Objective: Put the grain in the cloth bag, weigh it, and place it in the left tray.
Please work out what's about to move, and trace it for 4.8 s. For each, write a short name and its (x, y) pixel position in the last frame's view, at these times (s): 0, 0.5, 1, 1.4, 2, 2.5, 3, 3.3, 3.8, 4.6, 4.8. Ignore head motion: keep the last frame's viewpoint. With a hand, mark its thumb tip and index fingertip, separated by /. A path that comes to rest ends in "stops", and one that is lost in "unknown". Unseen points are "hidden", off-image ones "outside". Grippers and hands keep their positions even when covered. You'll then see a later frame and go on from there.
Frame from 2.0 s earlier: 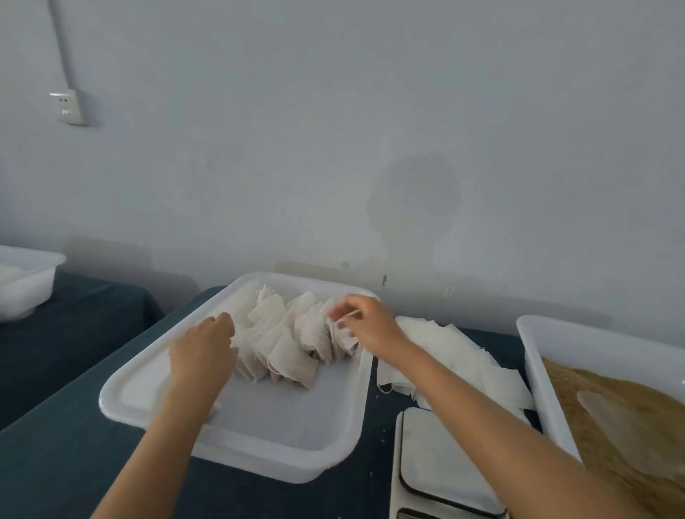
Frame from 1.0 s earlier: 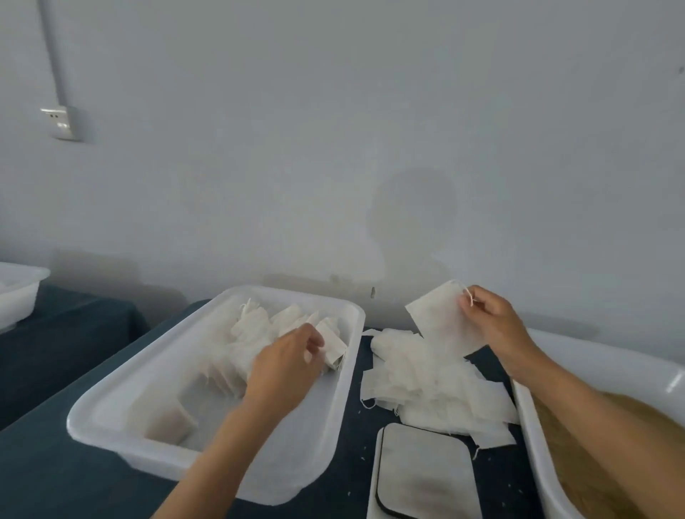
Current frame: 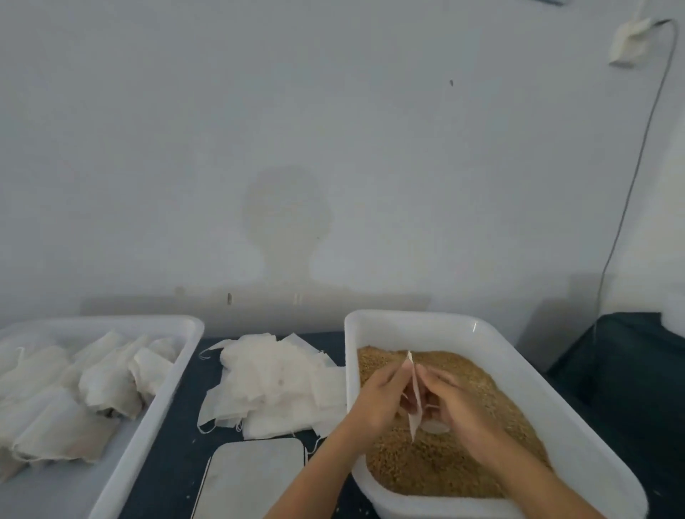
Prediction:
white cloth drawstring bag: (414, 398) (417, 407) (418, 403) (407, 381) (396, 372) (395, 367) (415, 384) (415, 388) (409, 395) (397, 383) (396, 374)
clear plastic scoop: (435, 422) (435, 422) (435, 422) (442, 415) (437, 423) (466, 418) (480, 378) (476, 376) (467, 365) (475, 347) (464, 388)
left hand: (410, 362)/(423, 385) (416, 393)/(424, 401) (402, 387)/(414, 398) (407, 383)/(404, 379) (400, 364)/(399, 359) (376, 372)/(395, 362) (416, 383)/(411, 383) (415, 382)/(414, 383) (416, 385)/(416, 382) (380, 354)/(384, 359) (382, 349)/(383, 356)
right hand: (413, 371)/(397, 381) (405, 381)/(406, 401) (435, 379)/(425, 396) (453, 438)/(466, 437) (459, 412)/(453, 406) (504, 423)/(503, 425) (521, 380)/(518, 382) (515, 367)/(508, 364) (498, 348)/(492, 343) (513, 332)/(512, 335) (490, 385)/(494, 386)

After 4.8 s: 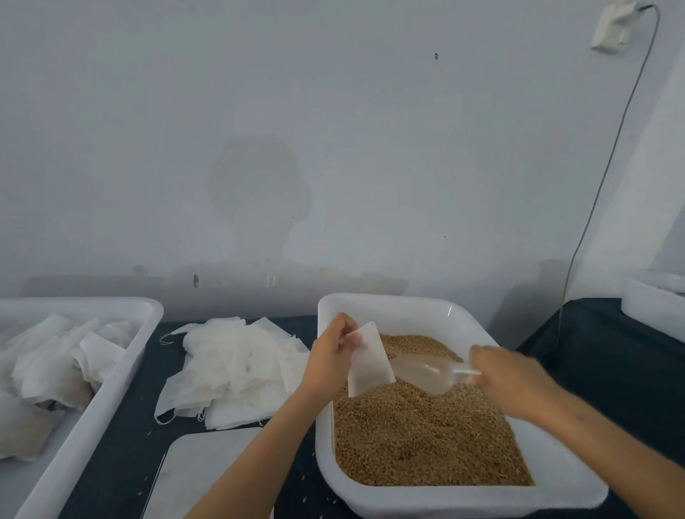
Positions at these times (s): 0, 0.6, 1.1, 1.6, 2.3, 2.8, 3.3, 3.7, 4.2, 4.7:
white cloth drawstring bag: (368, 361) (346, 353) (227, 433) (210, 454) (210, 454) (208, 457) (181, 429) outside outside outside
clear plastic scoop: (437, 373) (405, 398) stops
left hand: (355, 335)/(355, 342) (342, 316)/(343, 324) (223, 417)/(200, 407) (173, 411)/(160, 387) (170, 416)/(163, 398) (199, 421)/(185, 400) (206, 402)/(193, 395) outside outside outside
right hand: (463, 370)/(466, 371) (353, 352)/(342, 342) (221, 418)/(238, 415) (233, 395)/(230, 381) (267, 390)/(259, 382) (250, 403)/(248, 396) (211, 394)/(210, 377) (55, 382)/(42, 355) outside outside

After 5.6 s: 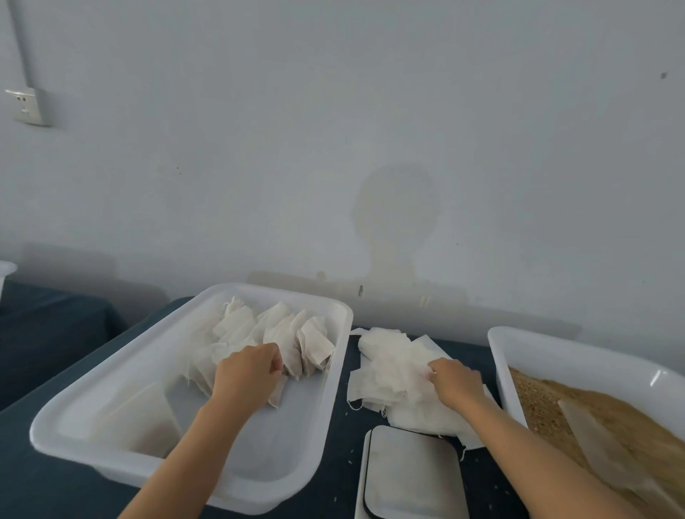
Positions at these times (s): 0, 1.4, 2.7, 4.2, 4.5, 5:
white cloth drawstring bag: (430, 369) (623, 454) (616, 468) (624, 454) (627, 464) (578, 427)
clear plastic scoop: (614, 462) (614, 462) (614, 462) (614, 462) (614, 462) (644, 463)
left hand: (272, 359)/(278, 361) (599, 398)/(594, 421) (625, 425)/(630, 441) (596, 423)/(613, 436) (646, 459)/(624, 460) (592, 417)/(592, 416)
right hand: (435, 368)/(432, 383) (604, 425)/(618, 436) (630, 421)/(632, 448) (625, 436)/(629, 458) (648, 434)/(640, 451) (675, 478)/outside

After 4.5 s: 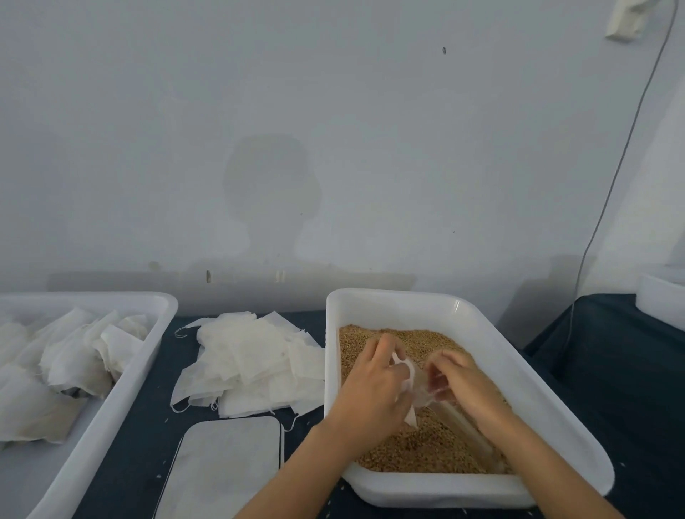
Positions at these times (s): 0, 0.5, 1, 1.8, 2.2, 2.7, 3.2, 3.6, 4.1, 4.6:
white cloth drawstring bag: (409, 390) (372, 369) (372, 355) (401, 373) (397, 380) (391, 377) (376, 353) (351, 337) (272, 389) (229, 432)
clear plastic scoop: (437, 402) (430, 383) (432, 418) (468, 367) (458, 352) (435, 328) (441, 364) (401, 395) stops
left hand: (416, 382)/(405, 387) (382, 357)/(383, 357) (377, 348)/(382, 344) (397, 381)/(401, 374) (413, 373)/(407, 366) (405, 368)/(392, 364) (374, 325)/(370, 335) (338, 298)/(334, 307) (254, 362)/(239, 345) (219, 421)/(195, 431)
right hand: (426, 359)/(421, 375) (447, 388)/(455, 387) (455, 403)/(444, 398) (502, 372)/(493, 366) (489, 344)/(475, 332) (473, 290)/(448, 291) (467, 375)/(462, 348) (397, 355)/(394, 349) (267, 390)/(270, 384) (227, 427)/(235, 422)

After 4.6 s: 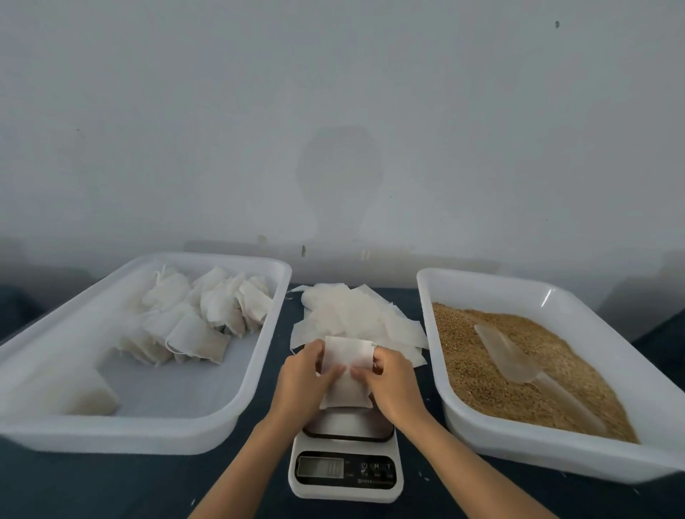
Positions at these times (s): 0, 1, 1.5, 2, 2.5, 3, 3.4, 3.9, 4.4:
white cloth drawstring bag: (347, 372) (344, 378) (345, 377) (307, 310) (132, 374) (83, 395) (72, 392) stops
white cloth drawstring bag: hidden hidden hidden hidden hidden hidden hidden (346, 314) (352, 300)
left hand: (342, 361)/(326, 366) (317, 351)/(308, 340) (344, 367)/(320, 351) (310, 301)/(303, 310) (128, 344)/(122, 344) (78, 361)/(85, 349) (240, 289)/(240, 292) (278, 299)/(278, 301) (298, 292)/(301, 290)
right hand: (349, 367)/(353, 364) (388, 350)/(386, 338) (361, 356)/(367, 349) (316, 298)/(314, 286) (166, 360)/(156, 347) (129, 417)/(97, 414) (303, 291)/(285, 291) (349, 329)/(355, 314) (368, 280)/(376, 289)

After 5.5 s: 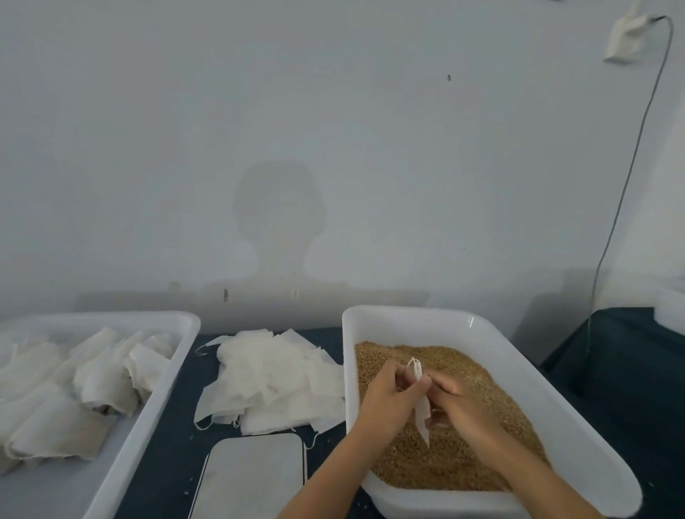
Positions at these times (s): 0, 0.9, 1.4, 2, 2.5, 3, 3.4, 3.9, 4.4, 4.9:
white cloth drawstring bag: (421, 405) (429, 391) (439, 395) (414, 405) (390, 359) (397, 368) (409, 390) (404, 399) (399, 383) (381, 374)
clear plastic scoop: hidden hidden hidden (447, 392) (456, 414) (466, 390) (464, 369) (450, 358) (454, 363) (441, 409)
left hand: (429, 375)/(418, 383) (421, 395)/(437, 374) (442, 397)/(432, 395) (399, 362)/(399, 358) (386, 368)/(403, 349) (389, 377)/(404, 368) (408, 385)/(410, 381) (415, 391)/(412, 390) (392, 369)/(400, 372) (366, 345)/(369, 351)
right hand: (418, 381)/(402, 390) (432, 386)/(432, 411) (443, 390)/(448, 408) (463, 407)/(471, 407) (475, 408)/(469, 399) (499, 408)/(496, 403) (499, 380)/(497, 372) (485, 345)/(476, 342) (493, 373)/(500, 369) (462, 412)/(462, 400)

